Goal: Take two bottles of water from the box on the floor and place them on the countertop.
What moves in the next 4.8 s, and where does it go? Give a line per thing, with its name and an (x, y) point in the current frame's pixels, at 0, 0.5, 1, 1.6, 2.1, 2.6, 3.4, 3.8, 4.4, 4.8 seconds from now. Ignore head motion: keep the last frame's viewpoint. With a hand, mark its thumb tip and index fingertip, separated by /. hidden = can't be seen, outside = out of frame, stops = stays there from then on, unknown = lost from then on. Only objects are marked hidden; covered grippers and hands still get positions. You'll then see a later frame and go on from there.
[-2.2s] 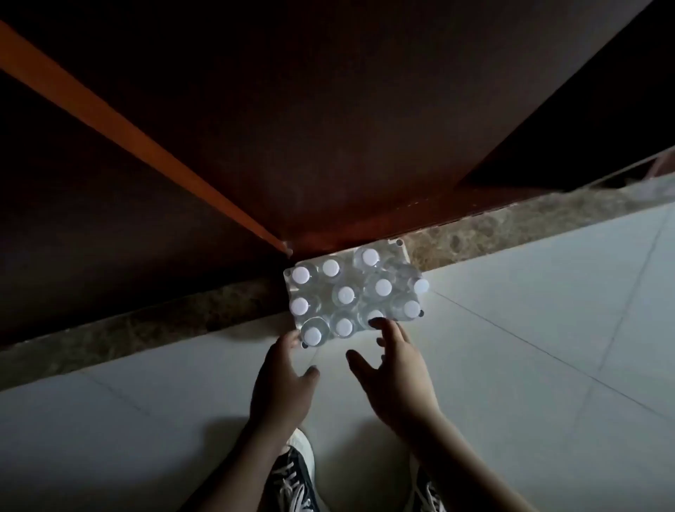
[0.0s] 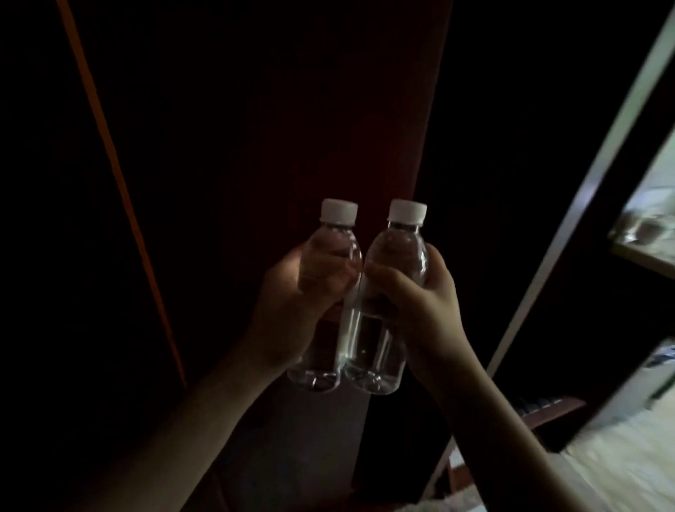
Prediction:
clear water bottle with white cap: (327, 301) (486, 181) hidden hidden outside outside outside outside outside outside
clear water bottle with white cap: (388, 301) outside hidden hidden hidden outside outside outside outside outside
left hand: (358, 277)/(355, 254) (550, 92)/(555, 109) unknown
right hand: (366, 271)/(380, 251) (671, 156)/outside unknown

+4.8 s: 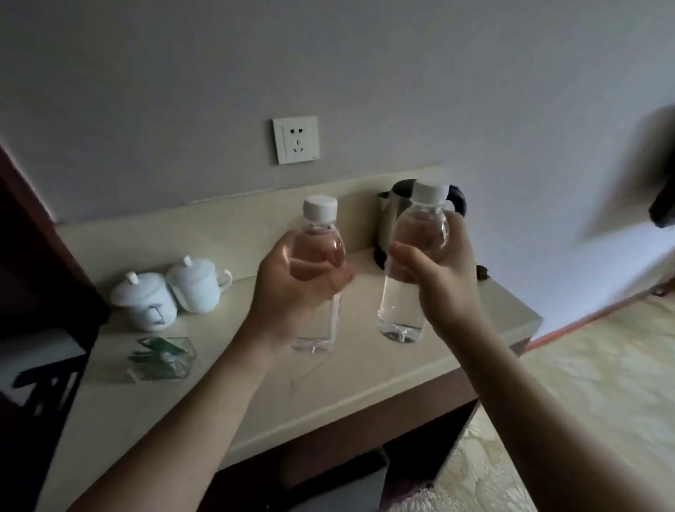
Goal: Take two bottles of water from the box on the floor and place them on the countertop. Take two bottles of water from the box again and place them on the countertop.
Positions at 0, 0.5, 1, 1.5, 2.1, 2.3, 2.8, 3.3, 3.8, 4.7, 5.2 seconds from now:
clear water bottle with white cap: (317, 277) (307, 286) (310, 294) (304, 276) (295, 248) (294, 243) (291, 239) (291, 238) (308, 223) hidden hidden
clear water bottle with white cap: (415, 264) (357, 276) (358, 288) (347, 265) (332, 244) (325, 238) (318, 236) (317, 234) (332, 224) hidden hidden
left hand: (355, 272)/(336, 242) (330, 294)/(311, 273) (336, 321)/(300, 295) (319, 314)/(304, 294) (303, 280)/(292, 263) (301, 273)/(294, 257) (298, 267)/(287, 250) (299, 270)/(286, 262) (251, 279)/(245, 276) unknown
right hand: (391, 250)/(413, 226) (338, 281)/(363, 258) (345, 323)/(354, 303) (332, 301)/(354, 280) (320, 280)/(336, 266) (312, 273)/(331, 261) (314, 271)/(324, 259) (311, 272)/(319, 256) (286, 259)/(285, 242) unknown

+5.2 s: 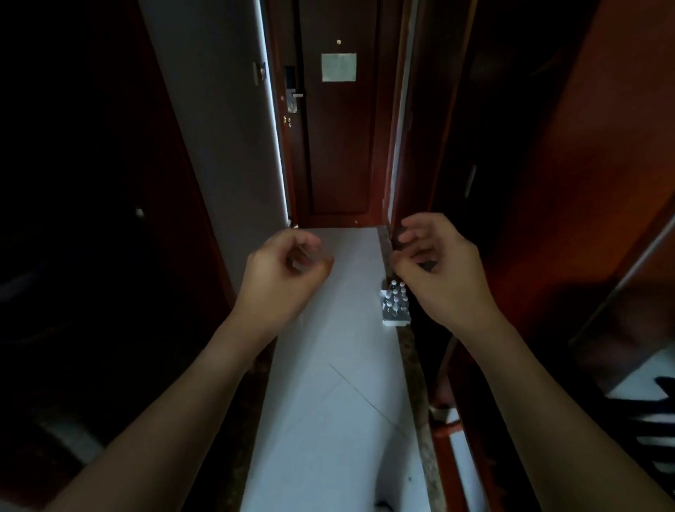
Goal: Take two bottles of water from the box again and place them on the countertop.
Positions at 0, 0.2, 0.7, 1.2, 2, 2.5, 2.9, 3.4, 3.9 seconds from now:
left hand: (327, 258)/(323, 245) (353, 194)/(351, 185) (327, 138)/(326, 131) (334, 117)/(333, 111) (400, 143)/(402, 141) (404, 186)/(408, 185) (392, 241)/(395, 243) (384, 297)/(392, 296) (382, 304)/(390, 301)
right hand: (390, 255)/(398, 225) (396, 194)/(405, 174) (364, 131)/(365, 124) (357, 110)/(359, 104) (411, 133)/(416, 136) (414, 187)/(419, 187) (399, 250)/(403, 249) (384, 298)/(393, 303) (384, 306)/(392, 309)

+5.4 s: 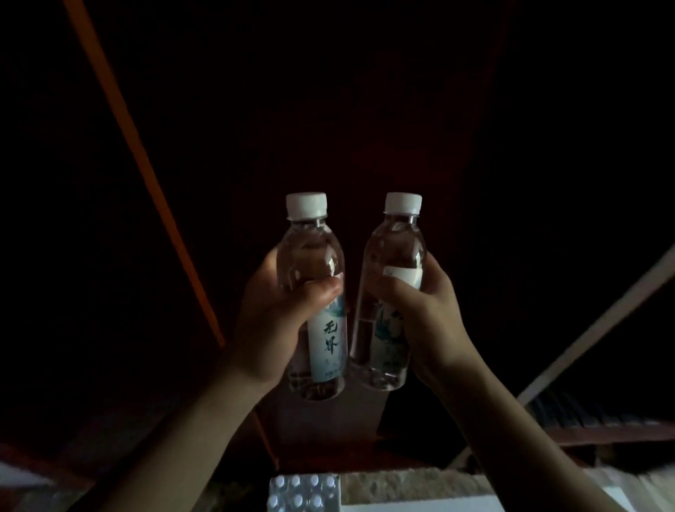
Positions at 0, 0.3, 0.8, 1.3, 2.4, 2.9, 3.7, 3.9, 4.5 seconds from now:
clear water bottle with white cap: (313, 299) (587, 272) hidden hidden hidden hidden outside outside outside
clear water bottle with white cap: (389, 293) (663, 313) hidden hidden hidden hidden outside outside outside
left hand: (338, 286)/(338, 256) (592, 270)/(591, 228) unknown
right hand: (373, 287)/(372, 264) (624, 282)/(632, 254) unknown

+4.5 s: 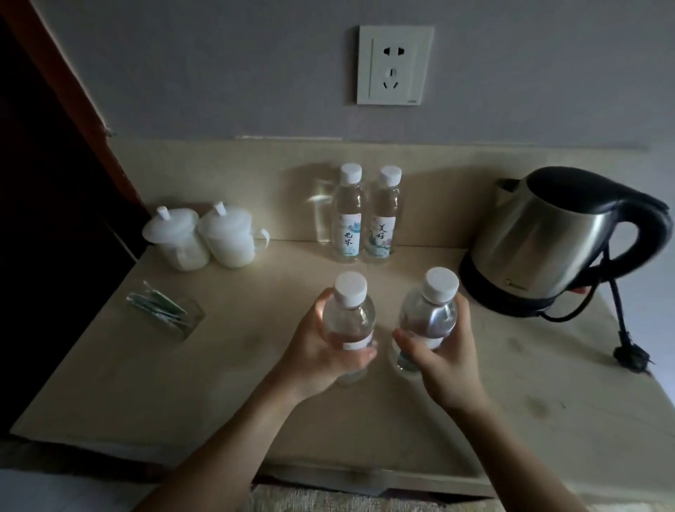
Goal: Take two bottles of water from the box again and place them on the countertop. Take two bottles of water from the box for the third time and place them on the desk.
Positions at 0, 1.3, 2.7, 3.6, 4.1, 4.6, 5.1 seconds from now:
clear water bottle with white cap: (349, 325) (313, 215) (312, 204) (312, 204) (312, 204) hidden hidden
clear water bottle with white cap: (426, 320) (417, 213) (423, 214) (423, 216) (391, 218) hidden hidden
left hand: (372, 353)/(354, 318) (321, 251)/(308, 229) (407, 186)/(399, 162) (409, 172)/(389, 166) (67, 254)/(68, 243) unknown
right hand: (400, 335)/(425, 291) (397, 253)/(417, 232) (399, 250)/(417, 231) (396, 252)/(416, 235) (224, 247)/(241, 222) unknown

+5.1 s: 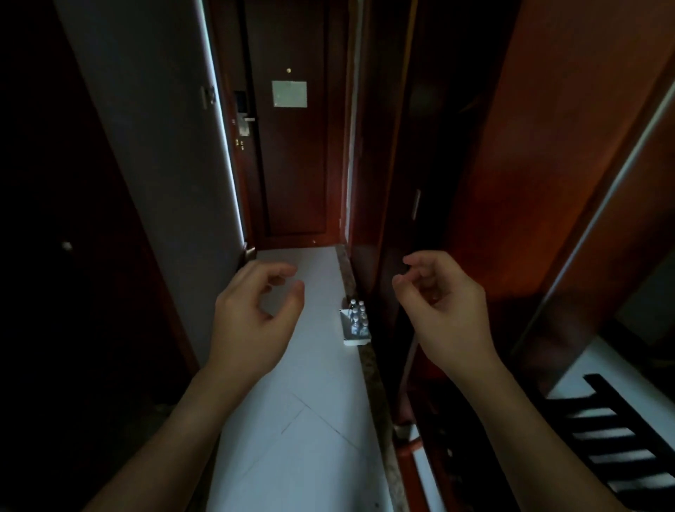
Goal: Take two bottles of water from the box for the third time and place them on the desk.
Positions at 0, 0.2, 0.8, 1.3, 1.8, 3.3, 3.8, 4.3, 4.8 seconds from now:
clear water bottle with white cap: hidden hidden hidden hidden (354, 306) (354, 306) (353, 307) (366, 240) (372, 161)
clear water bottle with white cap: hidden hidden hidden hidden (355, 321) (355, 321) (354, 316) (368, 251) (383, 172)
left hand: (297, 282)/(296, 272) (308, 230)/(305, 227) (294, 170)/(292, 169) (314, 164)/(314, 163) (346, 191)/(347, 190) (349, 319)/(356, 315) (350, 312)/(353, 309) (363, 246)/(368, 246) (372, 164)/(375, 164)
right hand: (394, 279)/(399, 265) (370, 232)/(373, 222) (333, 167)/(334, 161) (334, 158)/(335, 151) (365, 190)/(367, 188) (347, 320)/(359, 325) (349, 312)/(357, 317) (366, 249)/(373, 252) (386, 167)/(386, 170)

